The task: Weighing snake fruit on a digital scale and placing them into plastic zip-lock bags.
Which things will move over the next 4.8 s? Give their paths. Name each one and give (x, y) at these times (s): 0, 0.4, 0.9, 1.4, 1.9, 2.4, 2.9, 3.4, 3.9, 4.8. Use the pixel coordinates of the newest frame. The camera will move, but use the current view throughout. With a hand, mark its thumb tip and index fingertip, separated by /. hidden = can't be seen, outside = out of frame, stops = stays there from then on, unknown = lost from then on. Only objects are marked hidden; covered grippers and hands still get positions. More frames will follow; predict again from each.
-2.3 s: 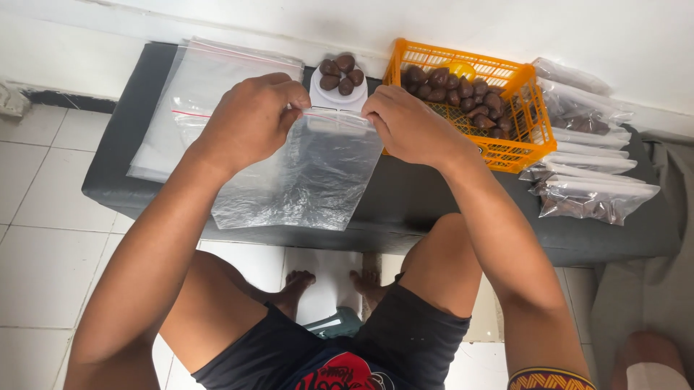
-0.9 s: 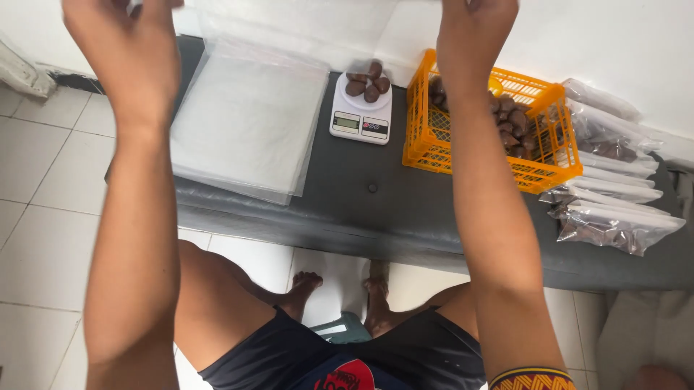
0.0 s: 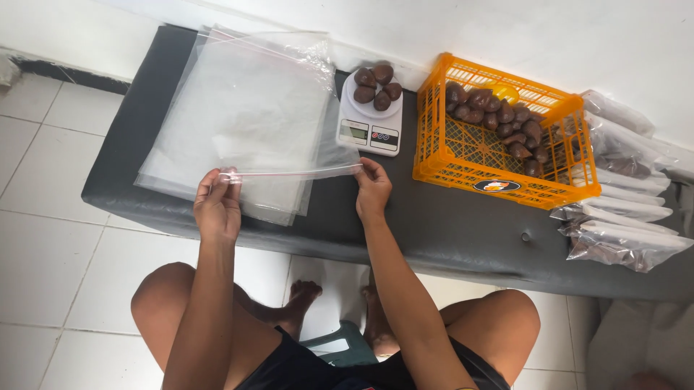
clear zip-lock bag: (284, 135) (298, 153) (301, 171) (309, 168) (317, 170) (319, 175) (323, 176) (321, 183) (327, 177) (331, 176)
left hand: (223, 179)/(217, 173) (247, 177)/(242, 172) (244, 182)/(245, 192) (256, 187)/(250, 182) (254, 189)/(247, 174) (253, 193)/(251, 188) (250, 198)/(253, 186) (258, 211)/(253, 201) (263, 205)/(259, 198) (276, 197)/(265, 186)
right hand: (353, 167)/(360, 158) (362, 165)/(365, 160) (357, 166)/(353, 175) (369, 179)/(371, 174) (381, 178)/(385, 171) (388, 178)/(384, 177) (394, 179)/(392, 173) (385, 187)/(385, 183) (392, 182)/(395, 173) (394, 187)/(399, 180)

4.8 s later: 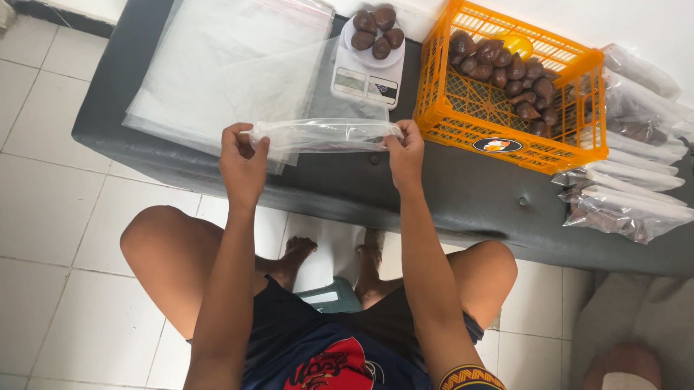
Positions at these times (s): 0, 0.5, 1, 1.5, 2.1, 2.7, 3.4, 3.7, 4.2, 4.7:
clear zip-lock bag: (321, 125) (318, 129) (318, 137) (301, 129) (297, 124) (297, 127) (294, 129) (306, 126) (302, 125) (304, 119)
left hand: (263, 143)/(251, 131) (251, 154)/(248, 141) (258, 177)/(258, 152) (238, 157)/(223, 127) (226, 147)/(227, 140) (238, 138)/(239, 132) (226, 138)/(229, 136) (241, 137)/(250, 134) (249, 148)/(242, 137) (236, 148)/(228, 132)
right hand: (387, 140)/(392, 133) (387, 139)/(389, 131) (380, 144)/(380, 129) (370, 139)/(367, 123) (362, 136)/(366, 127) (362, 130)/(361, 128) (360, 130)/(368, 143) (372, 125)/(367, 121) (376, 136)/(370, 130) (381, 137)/(381, 125)

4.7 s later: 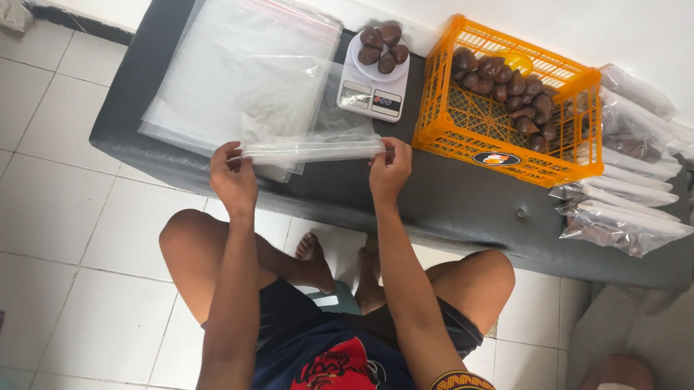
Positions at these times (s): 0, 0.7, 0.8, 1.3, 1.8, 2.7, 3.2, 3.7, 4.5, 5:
clear zip-lock bag: (310, 134) (317, 148) (319, 150) (317, 140) (323, 139) (324, 151) (327, 134) (325, 134) (326, 161) (331, 137)
left hand: (245, 161)/(238, 146) (259, 169)/(259, 164) (264, 169)/(262, 163) (261, 160)/(253, 144) (263, 156)/(252, 140) (265, 165)/(263, 173) (268, 149)/(261, 139) (256, 157)/(254, 144) (254, 159)/(257, 164) (264, 151)/(262, 137)
right hand: (383, 151)/(383, 141) (379, 155)/(380, 152) (380, 153)/(377, 154) (384, 153)/(385, 145) (389, 161)/(391, 146) (380, 153)/(377, 164) (383, 158)/(389, 147) (396, 160)/(397, 146) (394, 161)/(391, 161) (402, 154)/(405, 138)

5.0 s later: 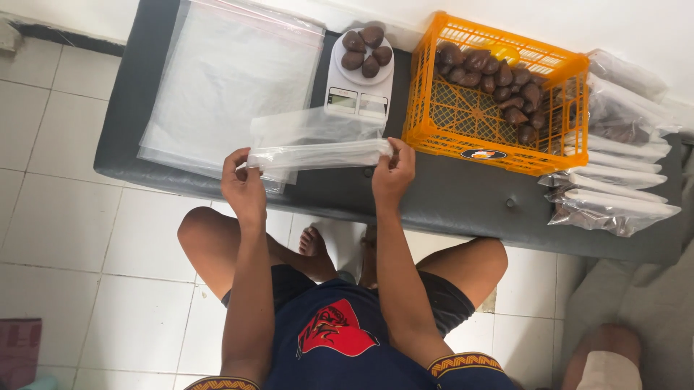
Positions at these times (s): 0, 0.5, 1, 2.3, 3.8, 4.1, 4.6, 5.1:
clear zip-lock bag: (318, 145) (314, 147) (312, 148) (319, 163) (308, 156) (311, 153) (331, 156) (339, 171)
left hand: (254, 164)/(250, 152) (254, 165)/(245, 152) (255, 166)/(243, 150) (259, 160)/(259, 169) (239, 161)/(226, 143) (235, 158)/(228, 148) (268, 164)/(261, 156) (282, 179)/(277, 172)
right hand: (388, 156)/(390, 140) (381, 159)/(384, 144) (381, 153)/(378, 142) (380, 153)/(375, 164) (369, 159)/(376, 145) (377, 157)/(389, 148) (396, 153)/(403, 141) (399, 162)/(403, 153)

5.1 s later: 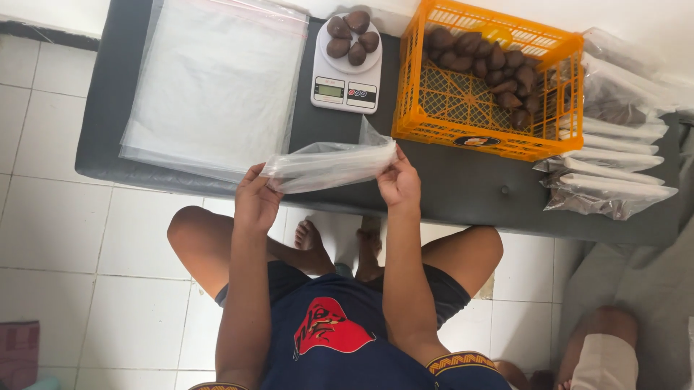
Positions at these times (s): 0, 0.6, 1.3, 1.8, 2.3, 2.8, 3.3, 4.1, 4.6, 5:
clear zip-lock bag: (330, 166) (327, 164) (328, 171) (330, 166) (326, 180) (330, 172) (341, 160) stops
left hand: (271, 176)/(265, 169) (271, 166)/(273, 171) (273, 171)/(274, 177) (282, 156)/(283, 156) (273, 168)/(276, 173) (276, 157)/(277, 158) (323, 173)/(318, 173) (333, 181)/(332, 176) (320, 151)/(322, 138) (315, 190)/(319, 178)
right hand: (391, 154)/(395, 144) (389, 157)/(381, 144) (392, 162)/(391, 153) (387, 159)/(383, 148) (383, 173)/(378, 180) (389, 160)/(385, 161) (393, 144)/(391, 142) (343, 188)/(343, 163) (352, 141)/(352, 125) (353, 74)/(359, 48)

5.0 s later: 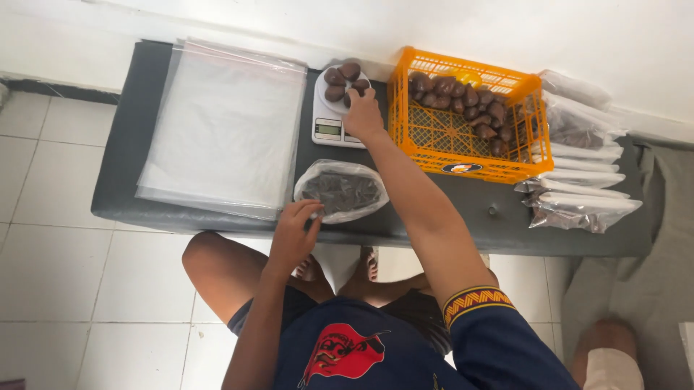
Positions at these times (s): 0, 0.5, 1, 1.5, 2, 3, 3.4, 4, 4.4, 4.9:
brown snake fruit: (350, 99) (356, 116) (331, 190) (324, 179) stops
brown snake fruit: (334, 93) (334, 93) (334, 93) (334, 93) (334, 93) (342, 120) (349, 198) (345, 183) stops
left hand: (320, 218)/(323, 207) (299, 220)/(302, 211) (312, 212)/(309, 198) (323, 214)/(321, 208) (327, 207)/(324, 214) (325, 210)/(323, 212) (323, 211)/(320, 213) (322, 210)/(320, 211) (322, 209)/(323, 215) (325, 209)/(326, 205)
right hand: (347, 115)/(351, 93) (351, 124)/(362, 108) (332, 199)/(332, 181) (336, 198)/(327, 188) (340, 138)/(338, 122) (334, 126)/(338, 118) (348, 209)/(344, 189) (342, 190)/(345, 186) (348, 104)/(355, 81) (362, 105)/(359, 94)

